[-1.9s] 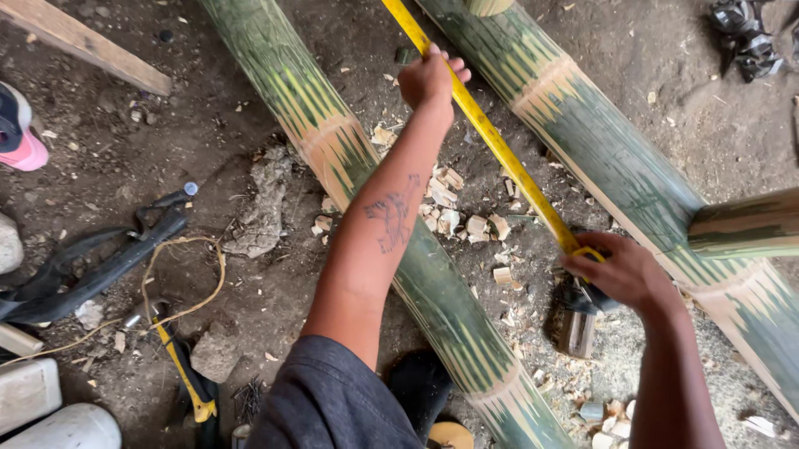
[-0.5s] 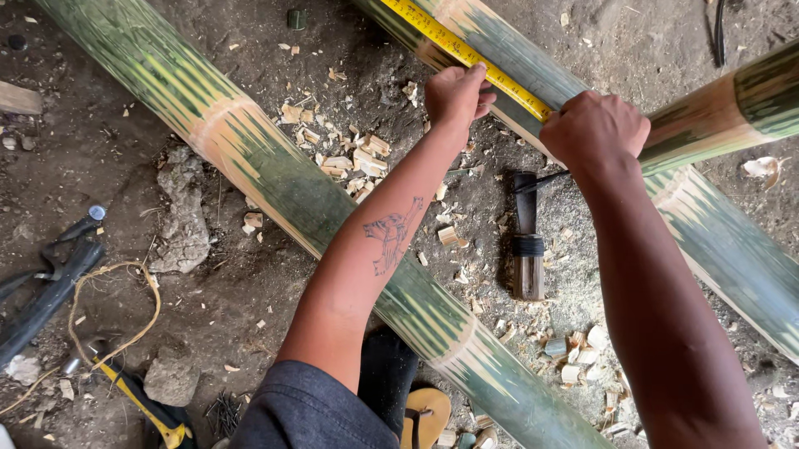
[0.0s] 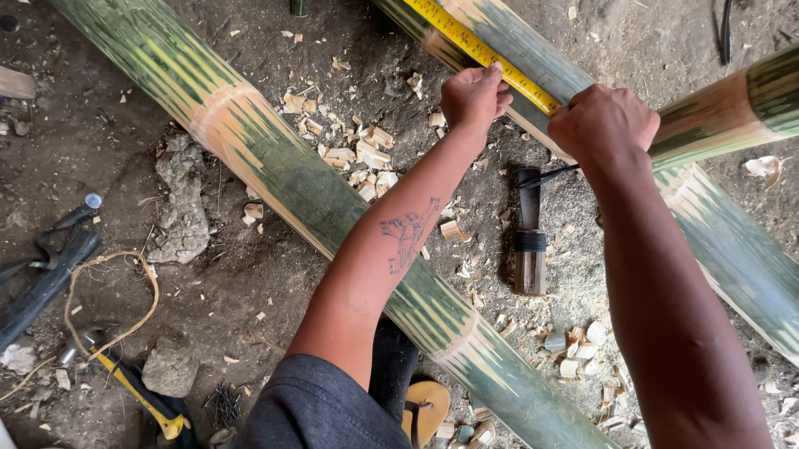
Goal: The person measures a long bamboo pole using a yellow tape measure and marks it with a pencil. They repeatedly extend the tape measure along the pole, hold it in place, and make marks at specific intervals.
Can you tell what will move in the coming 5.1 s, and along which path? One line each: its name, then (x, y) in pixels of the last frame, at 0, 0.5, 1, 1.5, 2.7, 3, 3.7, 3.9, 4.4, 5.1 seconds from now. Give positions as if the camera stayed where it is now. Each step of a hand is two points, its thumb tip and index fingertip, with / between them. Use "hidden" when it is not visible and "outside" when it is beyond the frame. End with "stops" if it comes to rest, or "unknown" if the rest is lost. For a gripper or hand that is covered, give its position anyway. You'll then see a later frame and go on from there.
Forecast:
yellow tape measure: (564, 116) (565, 120) (568, 114) (539, 155) (498, 296) (432, 287) (497, 192) (521, 189) (464, 94) (492, 74)
left hand: (496, 71)/(497, 78) (496, 72)/(500, 83) (490, 74)/(497, 77) (451, 83)/(468, 84) (508, 244)/(513, 256) (480, 276)/(462, 279) (567, 202)/(547, 191) (606, 200)/(582, 191) (512, 80)/(488, 65) (509, 70)/(494, 54)
right hand: (569, 115)/(572, 134) (569, 121)/(571, 127) (571, 114)/(573, 119) (522, 145)/(546, 144) (546, 240)/(554, 218) (547, 267)/(527, 273) (795, 356)/(769, 353) outside/(789, 348) (745, 258)/(717, 270) (653, 204)/(644, 215)

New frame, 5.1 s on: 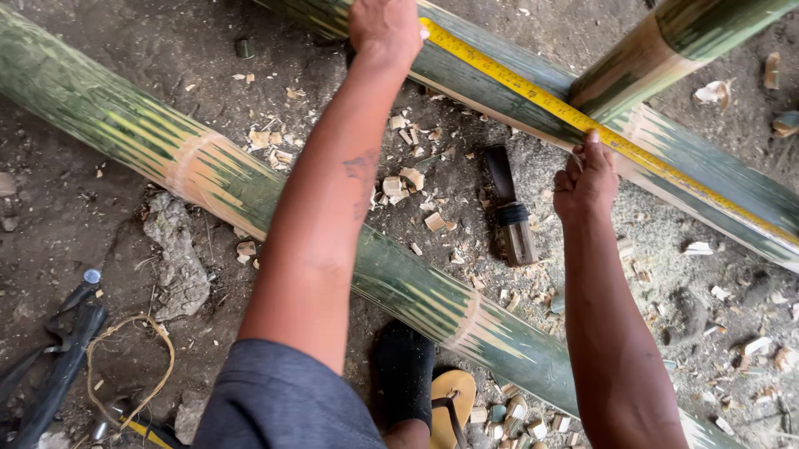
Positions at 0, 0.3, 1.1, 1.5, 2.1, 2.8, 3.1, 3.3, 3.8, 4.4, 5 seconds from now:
yellow tape measure: (393, 37) (368, 157) (385, 332) (393, 348) (403, 344) (415, 347) (418, 340) (412, 336) (400, 306) (389, 330) (385, 305)
long plain green bamboo pole: (418, 293) (418, 293) (418, 293) (418, 293) (418, 293) (418, 293) (440, 314) (442, 320) (441, 311) (438, 328) (439, 326)
left hand: (411, 26)/(390, 12) (419, 156)/(392, 140) (447, 358)/(420, 346) (463, 355)/(441, 342) (457, 332)/(448, 295) (469, 328)/(447, 318) (461, 318)/(443, 312) (458, 305)/(436, 301) (435, 283)/(417, 275) (435, 304)/(414, 301) (431, 282)/(403, 284)
right hand: (596, 132)/(589, 146) (617, 173)/(608, 182) outside/(650, 437) (671, 429)/(668, 415) (650, 410)/(637, 408) (647, 419)/(656, 400) (579, 444)/(595, 379) outside/(597, 377) (580, 443)/(603, 378) (581, 435)/(604, 381) (582, 436)/(600, 379)

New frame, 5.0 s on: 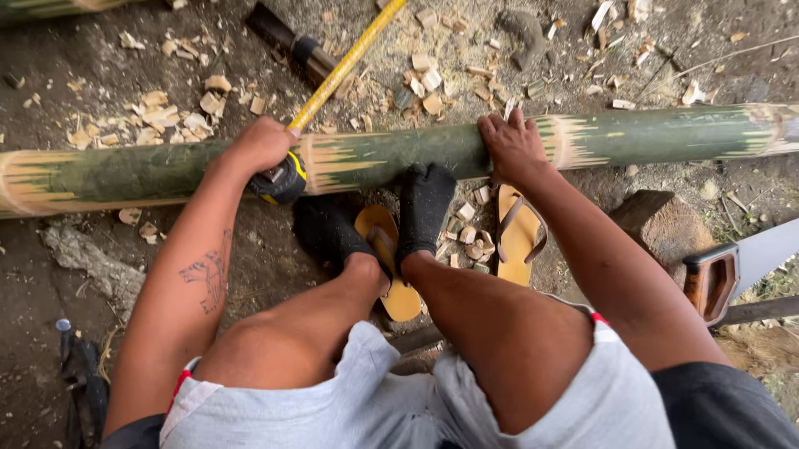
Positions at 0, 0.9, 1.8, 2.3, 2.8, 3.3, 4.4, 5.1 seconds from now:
yellow tape measure: (280, 178) (361, 174) (358, 170) (277, 182) (286, 167) (323, 172) outside outside
left hand: (299, 135)/(285, 155) (414, 156)/(402, 179) (413, 150)/(396, 169) (328, 159)/(295, 160) (312, 144)/(276, 129) (337, 148)/(322, 137) outside outside
right hand: (500, 178)/(484, 122) (604, 139)/(605, 134) (607, 125)/(606, 121) (604, 124)/(603, 119) (554, 90)/(573, 52) (342, 140)/(337, 126) (357, 133)/(360, 125) (277, 145)/(282, 126)

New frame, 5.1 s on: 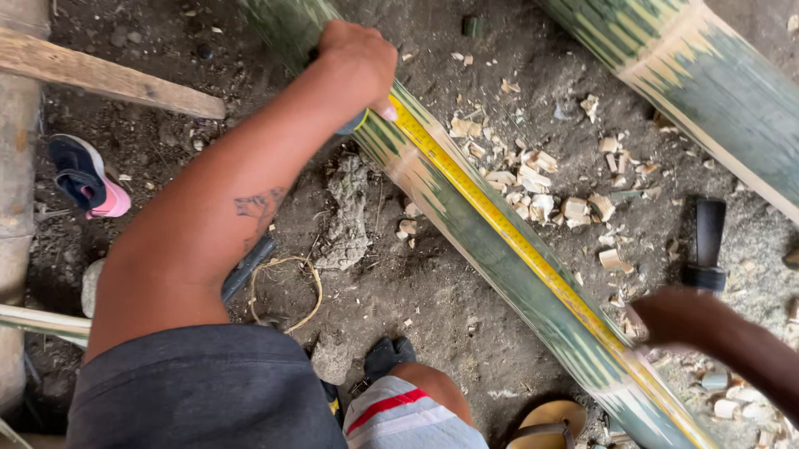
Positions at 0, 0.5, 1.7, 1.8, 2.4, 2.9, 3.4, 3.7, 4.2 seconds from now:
yellow tape measure: (353, 118) (363, 122) (307, 29) (294, 37) (295, 33) (293, 28) (283, 29) (310, 235) (363, 303)
short yellow pencil: hidden hidden hidden (425, 131) (356, 86) (347, 71) (398, 55) (399, 54) (399, 71)
left hand: (394, 119)/(372, 64) (403, 133)/(367, 82) (350, 39)/outside (341, 36)/outside (338, 28)/(298, 1) (335, 24)/(294, 5) (333, 35)/(289, 27) (369, 217)/(349, 222) (416, 287)/(391, 294)
right hand: (627, 338)/(636, 323) (414, 142)/(439, 137) (421, 122)/(439, 117) (433, 94)/(423, 91) (365, 82)/(375, 91) (351, 78)/(354, 82) (403, 63)/(401, 63) (400, 56)/(400, 57) (386, 55)/(389, 61)

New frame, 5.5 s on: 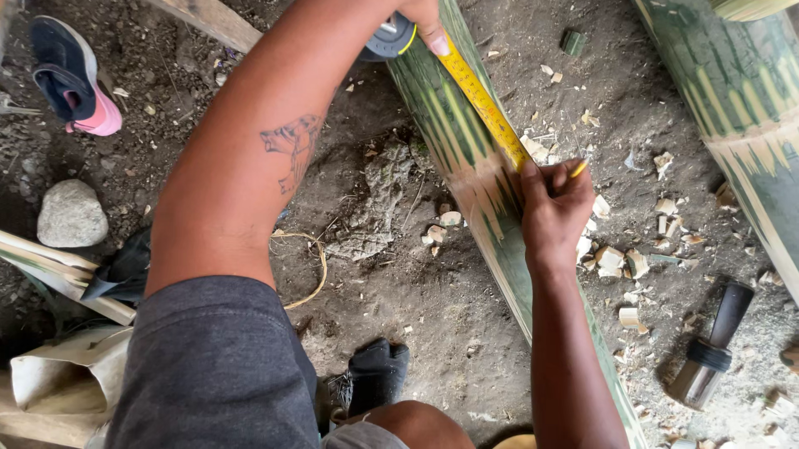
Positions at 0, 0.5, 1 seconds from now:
yellow tape measure: (388, 35) (377, 8) (384, 12)
short yellow pencil: (576, 171) (618, 287) (611, 287)
right hand: (531, 168)/(553, 183) (567, 268)/(594, 286) (564, 267)/(588, 286)

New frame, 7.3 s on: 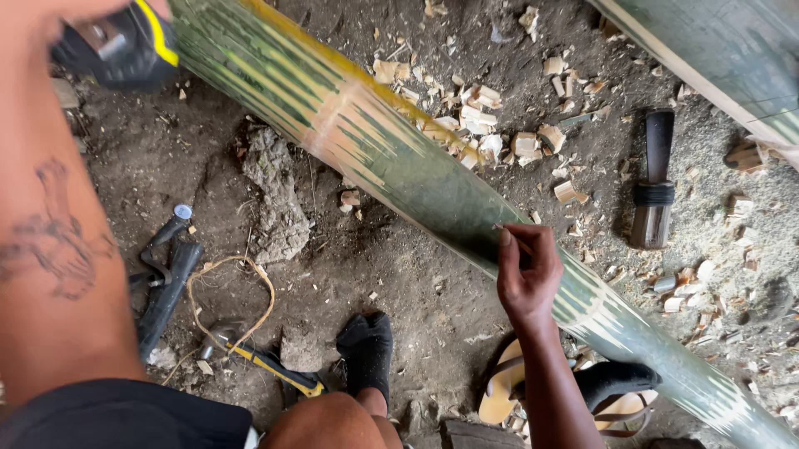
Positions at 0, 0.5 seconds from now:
yellow tape measure: (119, 44) (307, 230)
short yellow pencil: (506, 231) (491, 248)
left hand: (208, 8)/(212, 28) (332, 162)/(323, 196)
right hand: (503, 233)/(507, 234) (486, 249)/(493, 252)

